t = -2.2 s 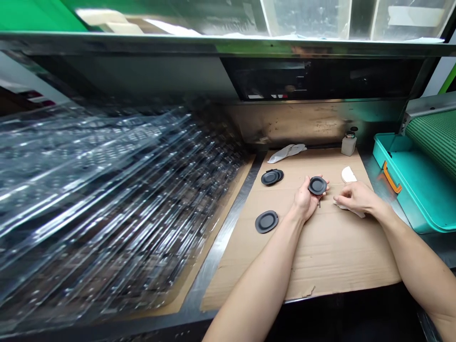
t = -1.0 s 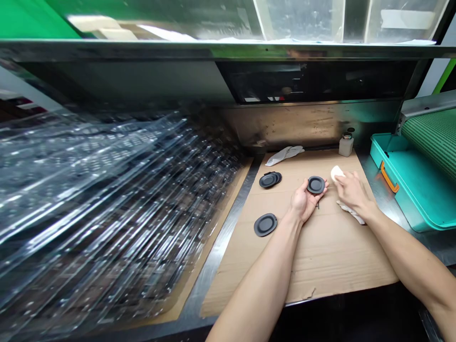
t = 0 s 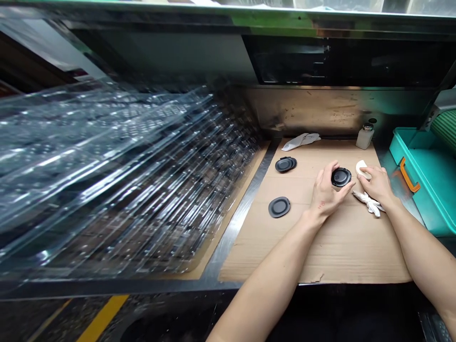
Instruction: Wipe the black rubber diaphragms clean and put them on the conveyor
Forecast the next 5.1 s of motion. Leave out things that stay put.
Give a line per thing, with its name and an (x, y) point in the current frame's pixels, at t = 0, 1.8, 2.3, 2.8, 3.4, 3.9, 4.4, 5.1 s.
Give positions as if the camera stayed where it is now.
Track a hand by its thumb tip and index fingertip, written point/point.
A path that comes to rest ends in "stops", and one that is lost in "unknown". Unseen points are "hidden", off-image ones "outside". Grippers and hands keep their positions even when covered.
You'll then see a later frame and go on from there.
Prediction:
stack of black rubber diaphragms: (286, 164) (338, 229) (341, 284) (343, 317) (334, 298) (336, 305) (336, 300) (337, 299)
orange air blow gun: hidden outside outside (429, 314) outside outside outside outside
left hand: (351, 181)/(340, 163) (341, 251)/(336, 216) outside/(353, 325) (348, 301)/(346, 300) (336, 279)/(337, 280) (342, 287)/(341, 283) (338, 283)/(338, 282) (350, 305)/(344, 286)
right hand: (361, 175)/(360, 170) (371, 194)/(373, 181) (453, 276)/(455, 270) unknown

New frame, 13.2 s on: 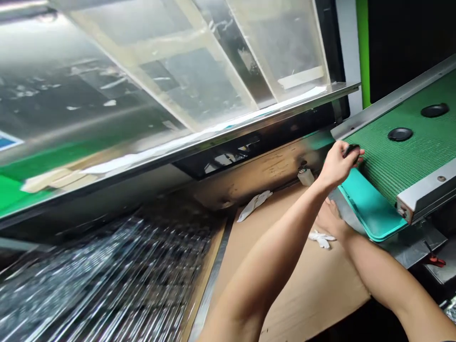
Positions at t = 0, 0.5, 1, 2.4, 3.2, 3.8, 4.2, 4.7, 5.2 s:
black oval rubber diaphragm: (352, 152) (280, 228) (276, 229) (274, 229) (283, 230) (287, 239) (290, 241) stops
white half-round sponge: hidden (298, 208) (267, 236) (289, 221) stops
small twisted white cloth: (322, 238) (322, 238) (322, 238) (310, 247) (295, 223) (293, 229) (297, 230) stops
left hand: (358, 151)/(350, 154) (275, 221)/(286, 216) (277, 219)/(287, 214) (272, 220)/(283, 212) (279, 218)/(296, 215) (282, 215)/(302, 225) (288, 216)/(305, 233) stops
right hand: (313, 210)/(314, 206) (304, 212)/(303, 206) (285, 235)/(285, 230) (301, 238)/(309, 238) (293, 213)/(297, 213) (295, 223)/(298, 226) (299, 225)/(304, 228) (301, 225)/(304, 228) (302, 226)/(304, 230)

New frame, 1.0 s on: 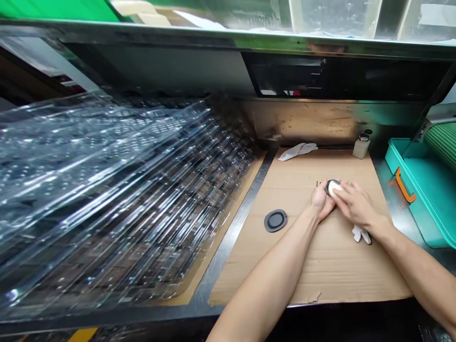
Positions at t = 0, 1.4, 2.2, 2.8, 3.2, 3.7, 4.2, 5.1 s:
black oval rubber diaphragm: (332, 187) (330, 185) (339, 191) (347, 201) (351, 205) (352, 207) (353, 207) (334, 190)
white half-round sponge: (334, 189) (366, 185) (366, 185) (366, 185) (366, 185) (366, 185) (366, 185) (364, 182)
small twisted white cloth: (361, 234) (361, 220) (361, 189) (354, 194) (358, 197) (358, 198) (360, 198) (370, 209)
left hand: (326, 178)/(340, 178) (323, 177)/(336, 174) (331, 178)/(348, 184) (340, 177)/(356, 196) (348, 180)/(357, 205) (350, 180)/(357, 207) (351, 182)/(358, 208) (324, 180)/(344, 183)
right hand: (337, 197)/(333, 192) (350, 208)/(358, 211) (358, 180)/(355, 182) (351, 191)/(348, 194) (353, 194)/(353, 200) (355, 195)/(353, 199) (357, 196)/(354, 201) (360, 183)/(361, 176)

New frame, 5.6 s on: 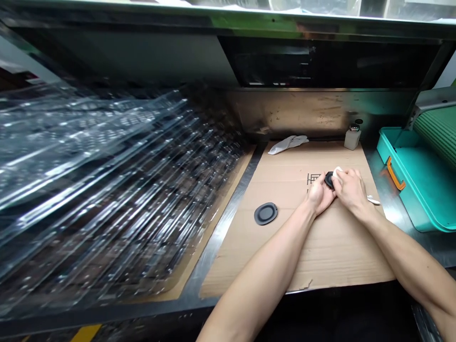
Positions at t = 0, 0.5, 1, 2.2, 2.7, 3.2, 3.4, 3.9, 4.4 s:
black oval rubber diaphragm: (330, 180) (328, 180) (325, 181) (322, 178) (259, 214) (271, 206) (264, 216) (257, 218) (250, 219)
white half-round sponge: (338, 174) (330, 175) (351, 169) (360, 172) (360, 172) (362, 173) (357, 175) (357, 177) hidden
left hand: (324, 172)/(339, 169) (325, 175)/(337, 170) (320, 172)/(331, 172) (324, 173)/(322, 173) (264, 212)/(259, 204) (281, 208)/(277, 196) (275, 222)/(277, 208) (406, 150)/(394, 142) outside
right hand: (330, 182)/(329, 178) (326, 184)/(324, 178) (348, 175)/(348, 173) (357, 174)/(360, 170) (356, 174)/(359, 170) (357, 173)/(359, 171) (357, 176)/(357, 174) (353, 178)/(354, 176) (357, 179)/(355, 174)

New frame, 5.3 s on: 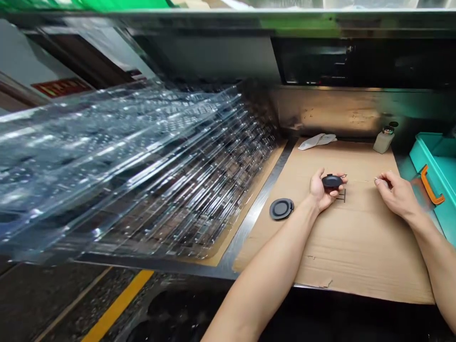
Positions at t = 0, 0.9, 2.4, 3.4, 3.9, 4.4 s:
black oval rubber diaphragm: (332, 181) (341, 182) (347, 184) (353, 196) (354, 197) (351, 194)
small twisted white cloth: (382, 181) (380, 180) (370, 161) (364, 191) stops
left hand: (329, 169)/(342, 172) (334, 165)/(350, 177) (341, 166)/(358, 180) (353, 176)/(359, 202) (355, 178)/(360, 204) (346, 175)/(357, 193)
right hand: (378, 181)/(377, 184) (377, 178)/(376, 181) (368, 158)/(367, 160) (361, 188)/(358, 193) (363, 189)/(360, 197) (365, 188)/(361, 194)

